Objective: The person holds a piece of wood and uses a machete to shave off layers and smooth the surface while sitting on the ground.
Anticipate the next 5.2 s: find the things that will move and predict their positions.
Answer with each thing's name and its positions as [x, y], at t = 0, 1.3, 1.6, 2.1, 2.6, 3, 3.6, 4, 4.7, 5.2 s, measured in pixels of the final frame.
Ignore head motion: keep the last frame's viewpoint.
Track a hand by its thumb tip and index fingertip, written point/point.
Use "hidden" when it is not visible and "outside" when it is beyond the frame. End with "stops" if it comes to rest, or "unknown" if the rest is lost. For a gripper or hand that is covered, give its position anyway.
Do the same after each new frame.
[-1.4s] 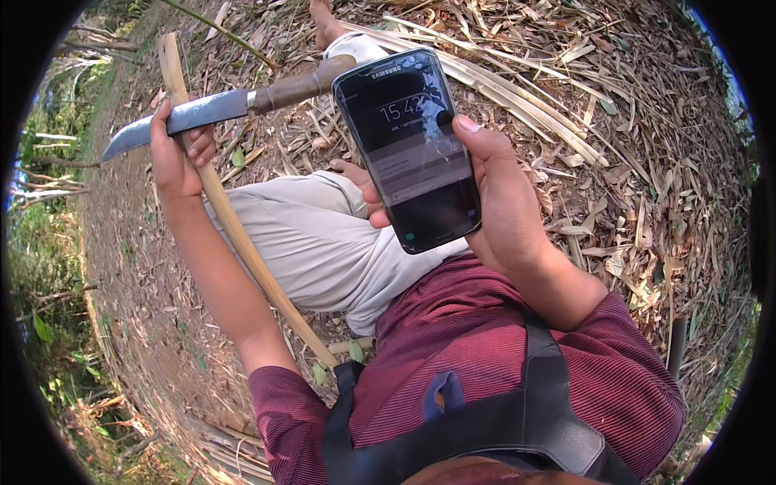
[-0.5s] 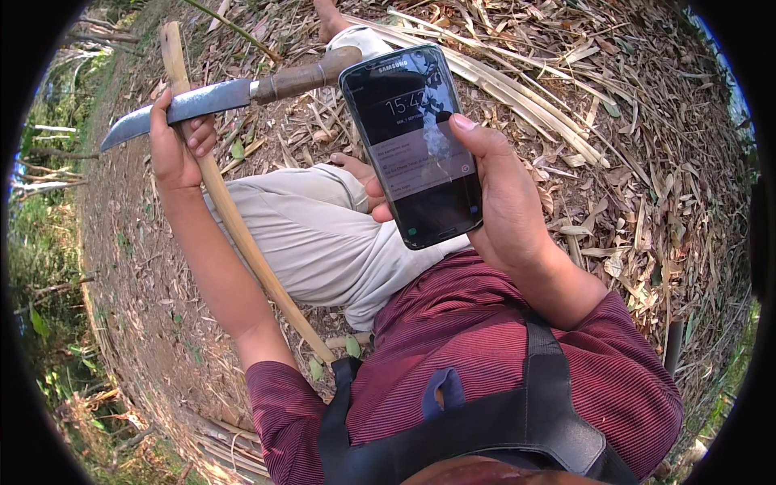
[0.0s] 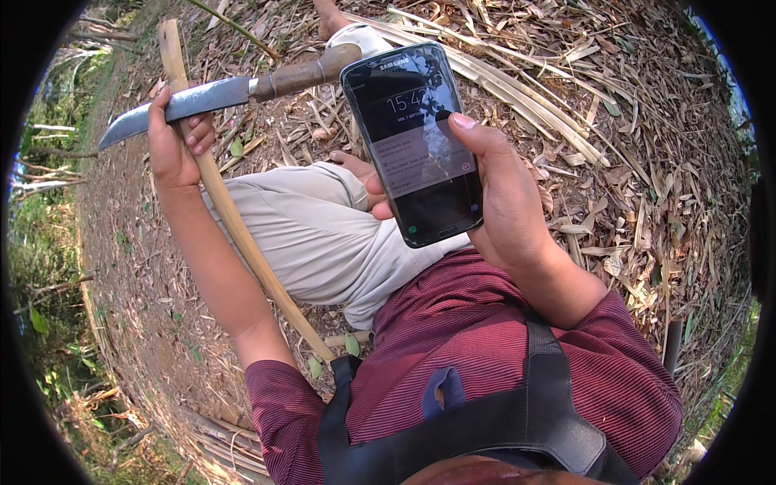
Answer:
black smartphone: [412, 145] [417, 145] [477, 138] [564, 252] [555, 251] [555, 251] hidden hidden hidden hidden
machete with wooden handle: [230, 92] [232, 90] [228, 94] [255, 78] [293, 59] [326, 63] outside [434, 22] [434, 47] outside
flat bamboo strip: [226, 209] [226, 207] [229, 211] [258, 187] [286, 174] [299, 181] [391, 119] [462, 107] [446, 133] [442, 145]
left hand: [167, 89]/[194, 90] [168, 87]/[197, 85] [169, 90]/[198, 88] [207, 61]/[243, 67] [246, 33]/[288, 45] [256, 24]/[318, 39] outside/[450, 11] [474, 17]/[496, 39] [467, 45]/[479, 76] [442, 59]/[474, 93]
right hand: [461, 111]/[398, 143] [484, 107]/[395, 134] [525, 111]/[477, 121] [580, 219]/[584, 238] [590, 212]/[603, 221] [429, 117]/[424, 18] outside [516, 34]/[512, 11] [500, 49]/[509, 38] outside/[539, 7]

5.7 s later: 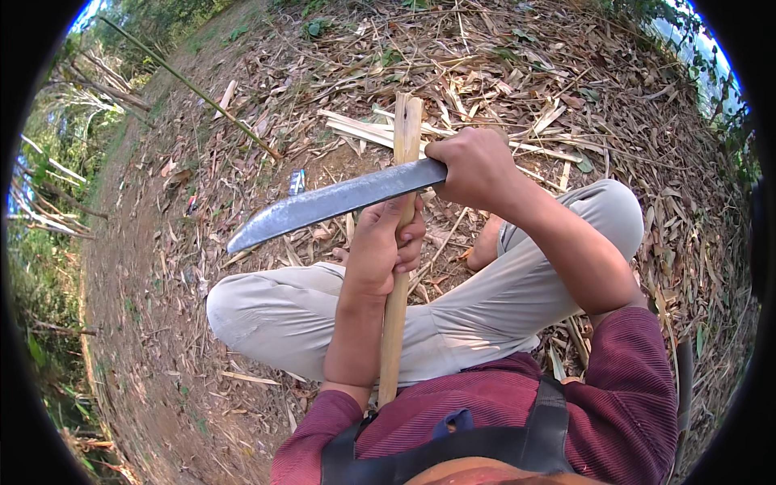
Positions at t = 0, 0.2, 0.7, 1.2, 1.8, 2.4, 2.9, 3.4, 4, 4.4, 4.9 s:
machete with wooden handle: [382, 186] [457, 51] [423, 11] outside [370, 142] [368, 129] outside [358, 115] [327, 53] [411, 10] [438, 10]
flat bamboo strip: [400, 255] [439, 261] [392, 235] [391, 189] [373, 207] [387, 213] [378, 199] [353, 203] [343, 202] [354, 209] [371, 207]
left hand: [398, 185]/[418, 205] [436, 227]/[458, 255] [371, 158]/[417, 180] [374, 95]/[409, 113] [358, 117]/[391, 117] [375, 116]/[394, 151] [371, 112]/[395, 138] [326, 97]/[386, 132] [314, 88]/[378, 104] [328, 122]/[362, 122] [346, 120]/[392, 129]
right hand: [442, 177]/[443, 170] [479, 88]/[486, 91] [425, 44]/[445, 67] [472, 51]/[472, 86] [404, 172]/[424, 105] [399, 150]/[437, 102] outside/[481, 23] [408, 121]/[417, 50] [396, 77]/[420, 61] [371, 73]/[391, 90] [390, 67]/[399, 87]

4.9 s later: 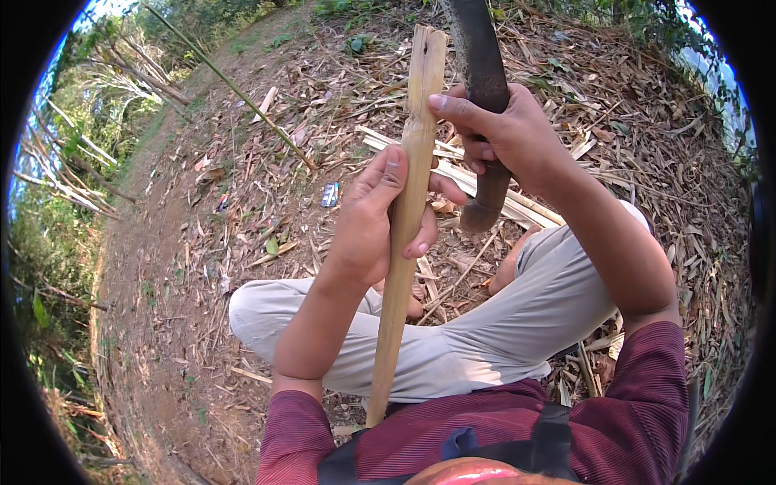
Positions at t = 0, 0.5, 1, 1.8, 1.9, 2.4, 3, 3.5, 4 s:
machete with wooden handle: [479, 46] [401, 185] [429, 183] [399, 143] [404, 178] [429, 184] [449, 51] [417, 162] [427, 176]
flat bamboo strip: [405, 228] [413, 236] [419, 231] [423, 239] [424, 238] [437, 231] [436, 237] [424, 238] [433, 241]
left hand: [389, 144]/[430, 157] [402, 148]/[432, 188] [403, 151]/[438, 182] [407, 162]/[450, 193] [406, 170]/[446, 197] [436, 188]/[457, 216] [426, 161]/[462, 175] [411, 160]/[452, 180] [439, 182]/[454, 202]
right hand: [433, 99]/[440, 117] [429, 191]/[482, 174] [442, 191]/[491, 145] [437, 165]/[492, 156] [428, 190]/[485, 162] [450, 180]/[503, 143] [495, 100]/[505, 120] [446, 193]/[476, 143] [446, 196]/[497, 151]

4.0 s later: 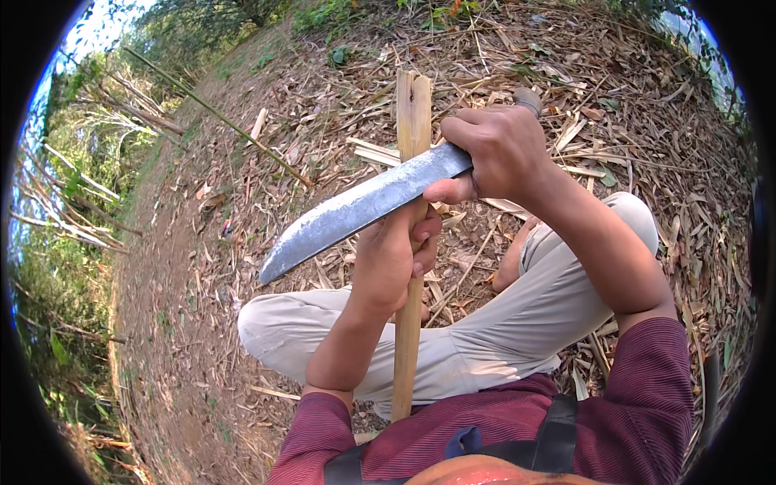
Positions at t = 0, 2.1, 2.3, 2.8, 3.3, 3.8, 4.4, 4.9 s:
machete with wooden handle: [400, 186] [397, 193] [397, 153] [382, 76] [394, 187] [392, 198] [398, 186] [413, 168]
flat bamboo strip: [412, 249] [409, 255] [399, 256] [414, 266] [411, 253] [419, 253] [416, 247] [411, 254]
left hand: [410, 190]/[429, 208] [395, 182]/[422, 212] [379, 176]/[410, 199] [403, 183]/[440, 209] [392, 190]/[418, 204] [400, 197]/[426, 218] [400, 191]/[425, 209] [399, 192]/[423, 200]
right hand: [419, 203]/[469, 150] [409, 209]/[459, 163] [414, 165]/[461, 137] [423, 105]/[456, 133] [413, 196]/[460, 162] [407, 216]/[448, 165] [403, 206]/[453, 154] [420, 184]/[459, 138]

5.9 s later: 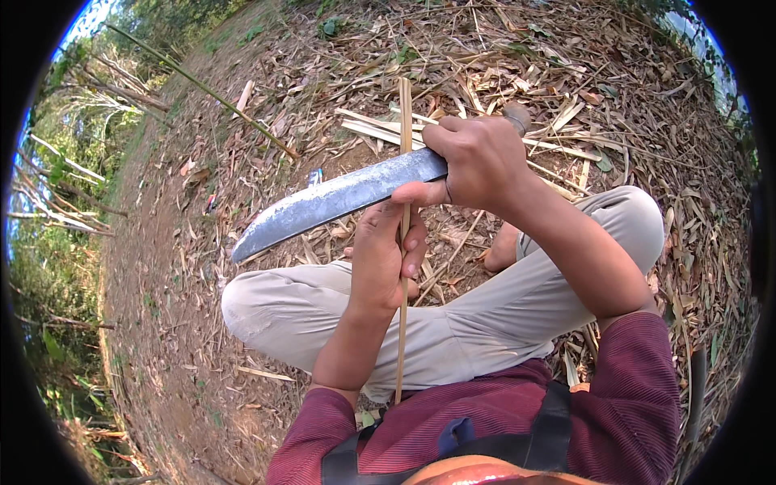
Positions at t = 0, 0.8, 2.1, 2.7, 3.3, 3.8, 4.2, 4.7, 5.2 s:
machete with wooden handle: [386, 179] [432, 24] [552, 7] [387, 157] [395, 171] outside [380, 165] [459, 18] [374, 61]
flat bamboo strip: [405, 240] [377, 253] [446, 227] [397, 239] [408, 237] [407, 242] [400, 244] [419, 245] [407, 254]
left hand: [390, 188]/[412, 208] [361, 189]/[399, 225] [467, 183]/[484, 198] [394, 159]/[435, 172] [421, 169]/[435, 187] [413, 159]/[442, 176] [392, 160]/[431, 198] [410, 161]/[449, 190] [392, 162]/[443, 182]
right hand: [396, 203]/[451, 154] [456, 66]/[501, 107] [545, 13]/[569, 65] [413, 187]/[463, 127] [410, 196]/[472, 140] [544, 19]/[535, 80] [402, 198]/[471, 140] [453, 33]/[505, 80] [434, 90]/[448, 109]

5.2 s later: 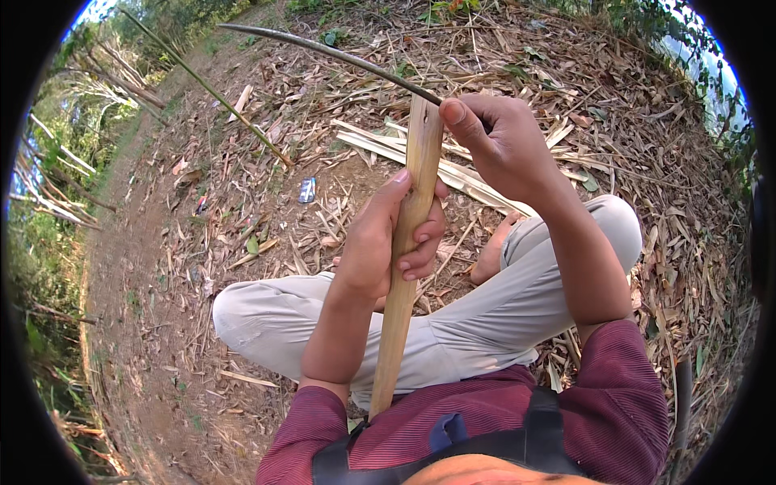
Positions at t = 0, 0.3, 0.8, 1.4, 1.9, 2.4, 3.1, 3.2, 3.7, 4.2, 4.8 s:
machete with wooden handle: [388, 76] [376, 119] [381, 189] [389, 178] [387, 165] [476, 49] [382, 173] [381, 190] [492, 34] [379, 159] [389, 101]
flat bamboo strip: [405, 257] [396, 248] [399, 246] [399, 243] [387, 246] [400, 242] [394, 247] [397, 247] [421, 239] [393, 250] [390, 246]
left hand: [396, 171]/[442, 191] [375, 158]/[430, 176] [403, 201]/[418, 187] [415, 206]/[425, 194] [398, 179]/[412, 188] [406, 187]/[428, 197] [393, 175]/[423, 184] [395, 184]/[419, 185] [427, 190]/[451, 200] [370, 169]/[421, 190] [374, 162]/[410, 171]
right hand: [442, 107]/[449, 126] [415, 143]/[456, 153] [401, 215]/[451, 172] [407, 198]/[456, 156] [407, 187]/[457, 158] [466, 74]/[502, 105] [409, 201]/[450, 156] [405, 219]/[452, 167] [495, 57]/[513, 111] [405, 177]/[457, 160] [412, 147]/[442, 162]

